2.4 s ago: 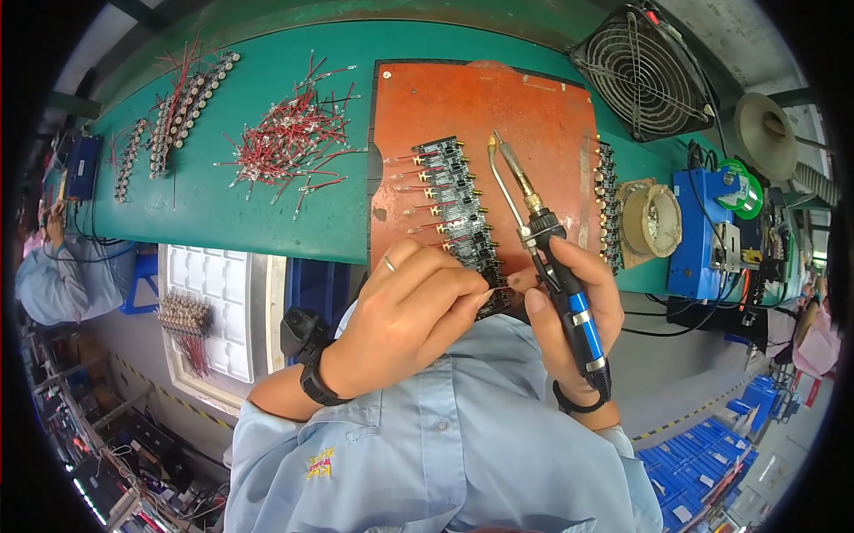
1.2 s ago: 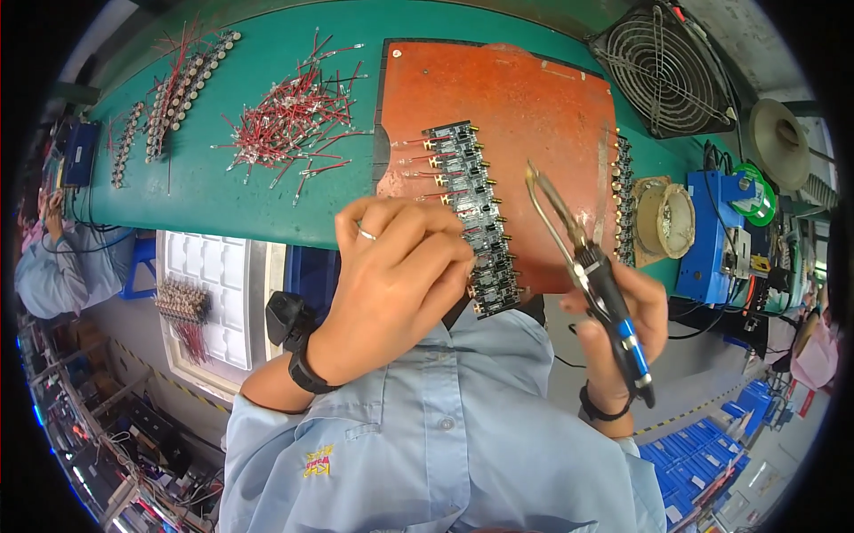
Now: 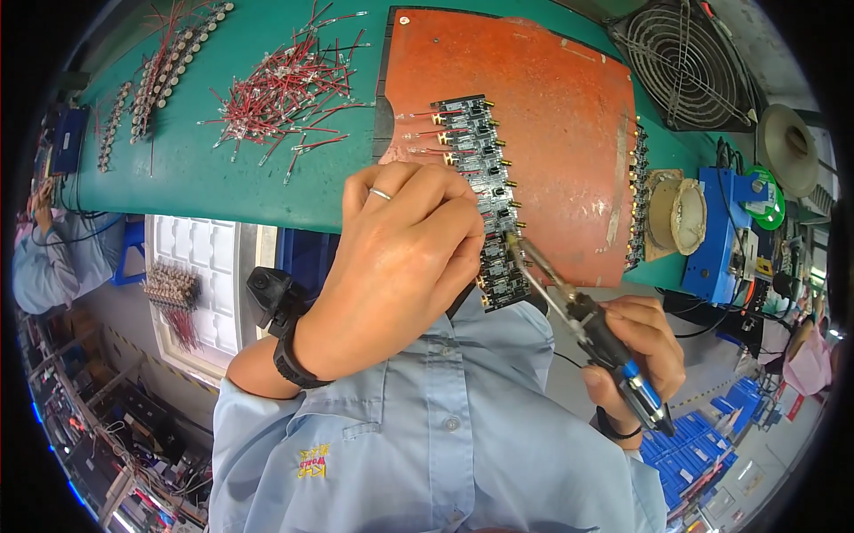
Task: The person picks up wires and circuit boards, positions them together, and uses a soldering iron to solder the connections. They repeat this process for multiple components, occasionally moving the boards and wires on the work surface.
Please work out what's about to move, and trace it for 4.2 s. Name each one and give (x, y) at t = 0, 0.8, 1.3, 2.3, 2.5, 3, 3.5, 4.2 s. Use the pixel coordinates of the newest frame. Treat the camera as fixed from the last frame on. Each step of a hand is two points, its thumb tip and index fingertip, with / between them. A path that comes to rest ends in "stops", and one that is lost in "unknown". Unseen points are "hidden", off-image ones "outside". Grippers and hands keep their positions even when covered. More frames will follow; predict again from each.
blue and black soldering iron: (587, 324) (622, 266) (615, 257) (579, 225) (570, 224) (584, 226) (617, 303) (581, 318)
short red wire with LED: hidden hidden (286, 151) (541, 278) (540, 277) (530, 278) hidden hidden
left hand: (466, 242)/(466, 236) (478, 240)/(471, 215) (286, 170)/(278, 167) (512, 284)/(518, 274) (510, 283)/(514, 272) (502, 281)/(502, 270) (464, 248)/(467, 242) (468, 245)/(469, 239)
right hand: (573, 374)/(608, 322) (618, 327)/(640, 258) (612, 317)/(634, 241) (545, 278)/(569, 225) (545, 277)/(569, 223) (554, 282)/(585, 226) (599, 355)/(638, 300) (568, 364)/(601, 317)

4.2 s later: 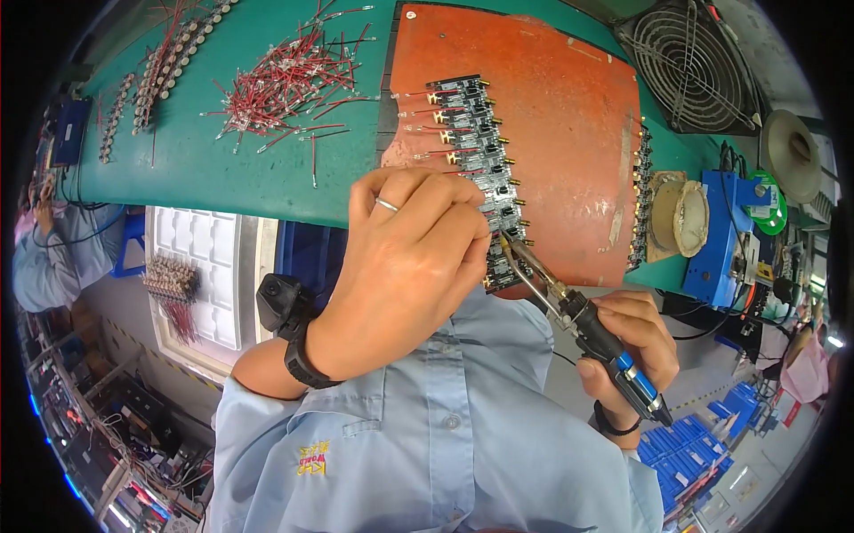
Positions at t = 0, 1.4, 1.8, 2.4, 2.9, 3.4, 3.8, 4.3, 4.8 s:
blue and black soldering iron: (582, 317) (635, 277) (611, 245) (582, 216) (580, 221) (620, 305) (590, 320) (583, 324) (626, 303)
short red wire with LED: (314, 160) (314, 160) (382, 207) (538, 278) (530, 279) hidden hidden hidden hidden
left hand: (470, 242)/(470, 236) (348, 183)/(323, 166) (374, 217)/(363, 207) (500, 281)/(507, 269) (492, 281)/(498, 275) (470, 244)/(470, 237) (471, 241)/(474, 233) stops
right hand: (568, 363)/(602, 317) (624, 334)/(651, 272) (611, 318)/(626, 235) (556, 275)/(589, 203) (555, 282)/(585, 216) (603, 355)/(647, 298) (577, 369)/(610, 317) (568, 378)/(604, 319) (601, 367)/(644, 305)

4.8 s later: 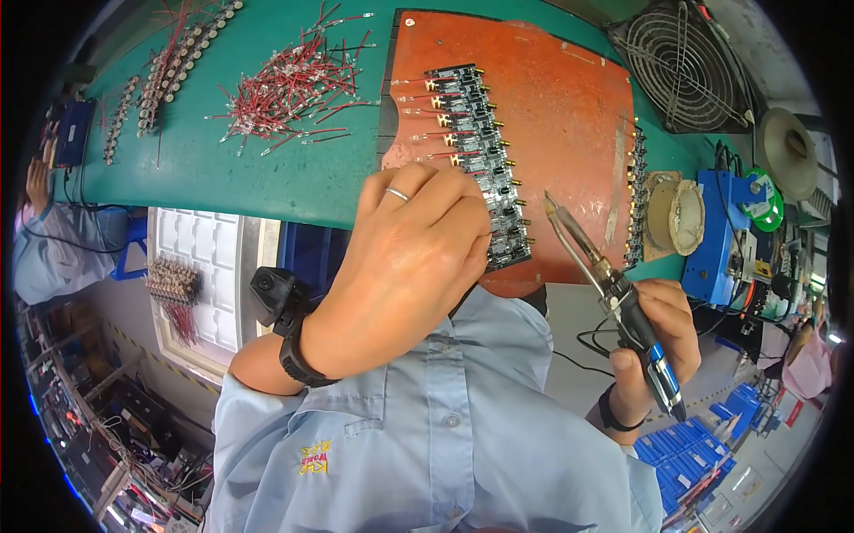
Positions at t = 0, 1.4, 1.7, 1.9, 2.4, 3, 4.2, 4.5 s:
blue and black soldering iron: (622, 300) (605, 315) (590, 318) (582, 316) (587, 316) (583, 318) (584, 315) (658, 310)
right hand: (598, 363)/(639, 301) (589, 366)/(623, 314) (575, 366)/(609, 316) (573, 374)/(605, 314) (571, 365)/(607, 315) (571, 373)/(605, 316) (571, 360)/(605, 311) (648, 352)/(675, 302)

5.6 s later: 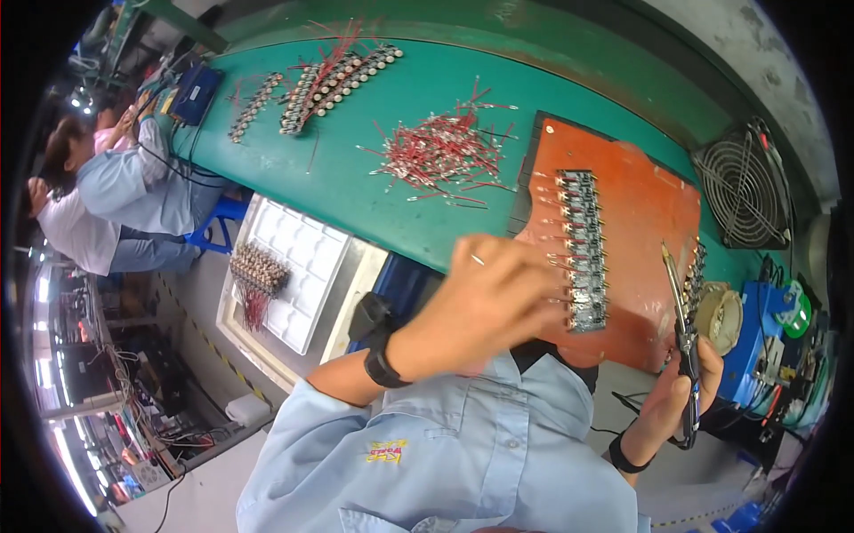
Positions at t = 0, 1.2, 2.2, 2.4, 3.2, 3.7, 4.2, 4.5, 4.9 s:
blue and black soldering iron: (687, 344) (625, 322) (657, 340) (661, 375) (629, 390) (626, 394) (681, 387) (675, 383) (677, 373)
short red wire with LED: hidden (593, 365) (579, 334) hidden hidden hidden hidden hidden (554, 317)
left hand: (548, 323)/(559, 292) (569, 364)/(584, 355) (554, 338)/(562, 332) (560, 320)/(565, 315) (561, 317)/(568, 311) (558, 315)/(566, 311) (557, 315)/(564, 311) (558, 315)/(565, 312) (551, 329)/(565, 300)
right hand: (685, 389)/(703, 342) (598, 361)/(626, 324) (637, 380)/(666, 336) (645, 416)/(685, 374) (613, 425)/(644, 391) (609, 431)/(643, 394) (649, 431)/(688, 393) (654, 423)/(688, 383) (661, 408)/(689, 372)

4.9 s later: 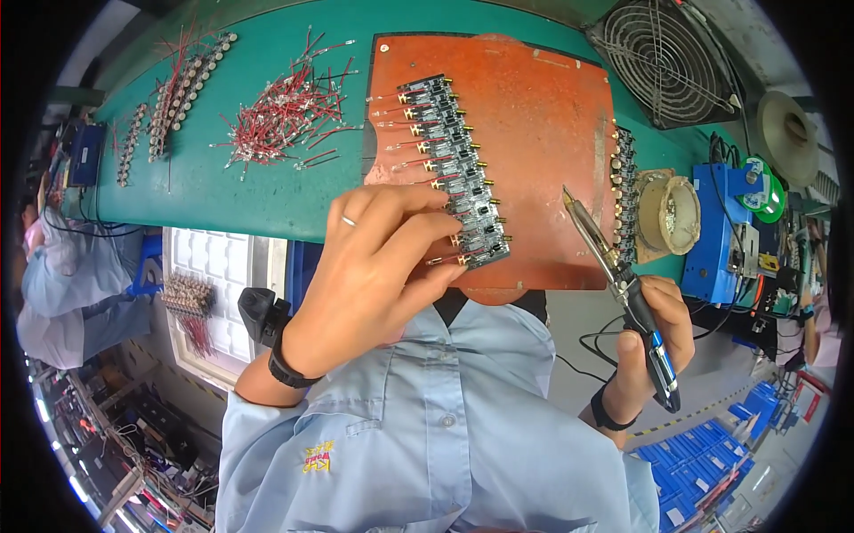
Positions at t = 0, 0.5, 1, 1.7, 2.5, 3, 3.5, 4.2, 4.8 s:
blue and black soldering iron: (630, 293) (638, 286) (644, 280) (661, 268) (661, 240) (659, 242) (655, 241) (603, 204) (627, 207)
circuit board strip with short red wires: (456, 171) (453, 172) (456, 180) (444, 17) outside stops
circuit board strip with long red wires: (160, 121) (160, 121) (160, 121) (160, 121) (160, 121) (174, 113) (152, 88) (503, 197) (526, 186)
left hand: (448, 274)/(450, 237) (462, 294)/(481, 219) (462, 292)/(475, 229) outside outside (175, 136)/(171, 154) (141, 131)/(139, 135) (491, 159)/(489, 106) (326, 197)/(350, 163)
right hand: (617, 341)/(645, 288) (623, 329)/(648, 280) (633, 316)/(652, 270) (657, 304)/(669, 262) (661, 266)/(675, 230) (657, 254)/(664, 214) (648, 257)/(657, 220) (568, 240)/(604, 184) (591, 231)/(630, 185)

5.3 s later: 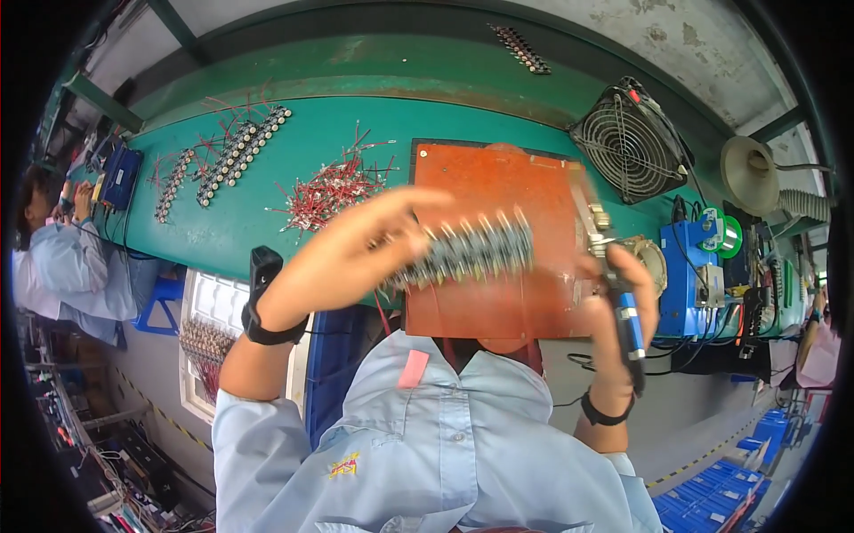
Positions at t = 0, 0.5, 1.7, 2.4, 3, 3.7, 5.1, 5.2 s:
blue and black soldering iron: (611, 266) (627, 275) (535, 255) (530, 243) (538, 245) (526, 252) (527, 305) (523, 304)
circuit board strip with long red wires: (456, 253) (439, 273) (464, 280) stops
short red wire with LED: hidden (364, 240) (370, 236) (501, 278) (492, 275) (497, 285) hidden hidden
left hand: (429, 258)/(452, 217) (430, 336)/(436, 287) (368, 253)/(364, 245) (485, 297)/(487, 284) (478, 295)/(476, 284) (483, 300)/(481, 289) (432, 256)/(431, 249) (432, 256)/(431, 249)
right hand: (584, 305)/(605, 254) (606, 328)/(634, 276) (522, 309)/(533, 258) (513, 295)/(525, 245) (520, 293)/(536, 247) (510, 298)/(526, 252) (525, 349)/(545, 300) (522, 349)/(541, 300)

